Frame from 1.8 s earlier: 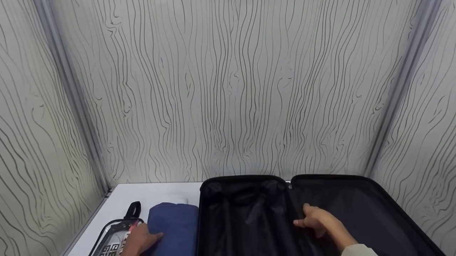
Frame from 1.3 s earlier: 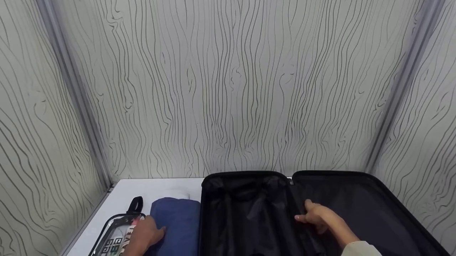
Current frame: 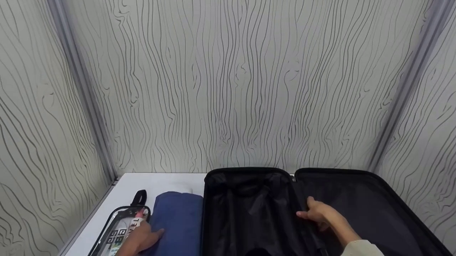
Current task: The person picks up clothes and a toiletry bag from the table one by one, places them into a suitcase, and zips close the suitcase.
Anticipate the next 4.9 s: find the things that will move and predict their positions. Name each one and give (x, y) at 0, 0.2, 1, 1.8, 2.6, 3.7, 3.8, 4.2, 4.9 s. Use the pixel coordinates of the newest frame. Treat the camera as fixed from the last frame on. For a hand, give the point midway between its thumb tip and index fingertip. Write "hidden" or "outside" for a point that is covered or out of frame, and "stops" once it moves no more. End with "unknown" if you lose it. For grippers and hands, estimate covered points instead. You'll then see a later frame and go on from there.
folded blue garment: (177, 223) (177, 223) (177, 223) (177, 223) (176, 223) (176, 218) (175, 216) (175, 211) (188, 201)
left hand: (160, 232) (159, 236) (165, 230) (168, 227) (168, 230) (177, 212) (178, 210) (175, 205) (186, 194)

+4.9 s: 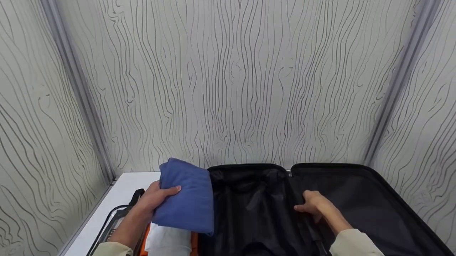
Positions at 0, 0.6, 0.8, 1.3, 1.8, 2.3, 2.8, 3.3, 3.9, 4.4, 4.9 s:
folded blue garment: (185, 197) (204, 197) (210, 197) (225, 201) (240, 202) (254, 203) (264, 203) (269, 209) (266, 215) stops
left hand: (184, 191) (202, 190) (209, 190) (225, 193) (238, 195) (253, 197) (262, 198) (263, 207) (256, 217) (247, 218) (244, 211)

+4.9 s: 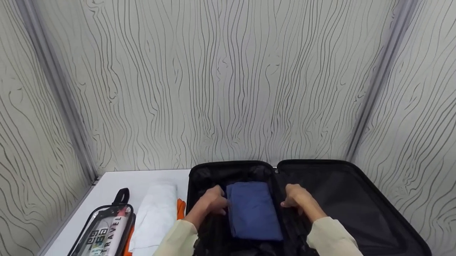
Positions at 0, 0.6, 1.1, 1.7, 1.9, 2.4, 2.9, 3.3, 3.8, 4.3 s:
left hand: (231, 207) (217, 202) (204, 203) (180, 215) (170, 218) (145, 225) (152, 229) (156, 227) (156, 223) (164, 223)

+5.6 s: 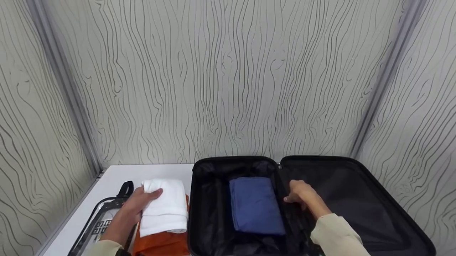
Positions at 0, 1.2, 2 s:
folded white garment: (165, 206) (187, 184) (229, 177)
left hand: (168, 194) (191, 172) (231, 166)

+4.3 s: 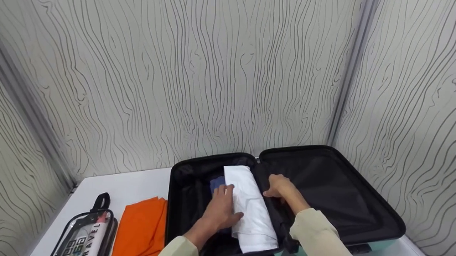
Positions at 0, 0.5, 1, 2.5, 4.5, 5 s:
left hand: (243, 207) (253, 224) (240, 227) (149, 228) (141, 238) (143, 234)

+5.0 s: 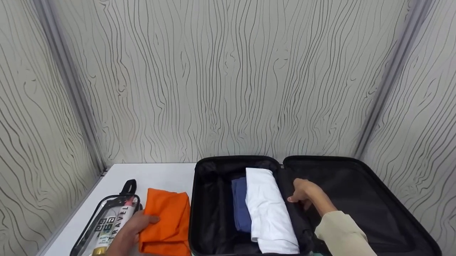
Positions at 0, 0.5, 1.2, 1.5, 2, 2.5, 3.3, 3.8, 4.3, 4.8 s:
folded orange garment: (166, 222) (163, 215) (164, 202) (165, 194) (167, 183) (179, 179) (212, 185) (235, 189) (252, 192) (266, 195)
left hand: (165, 222) (161, 212) (164, 198) (166, 190) (168, 180) (181, 175) (211, 178) (232, 183) (249, 186) (260, 190)

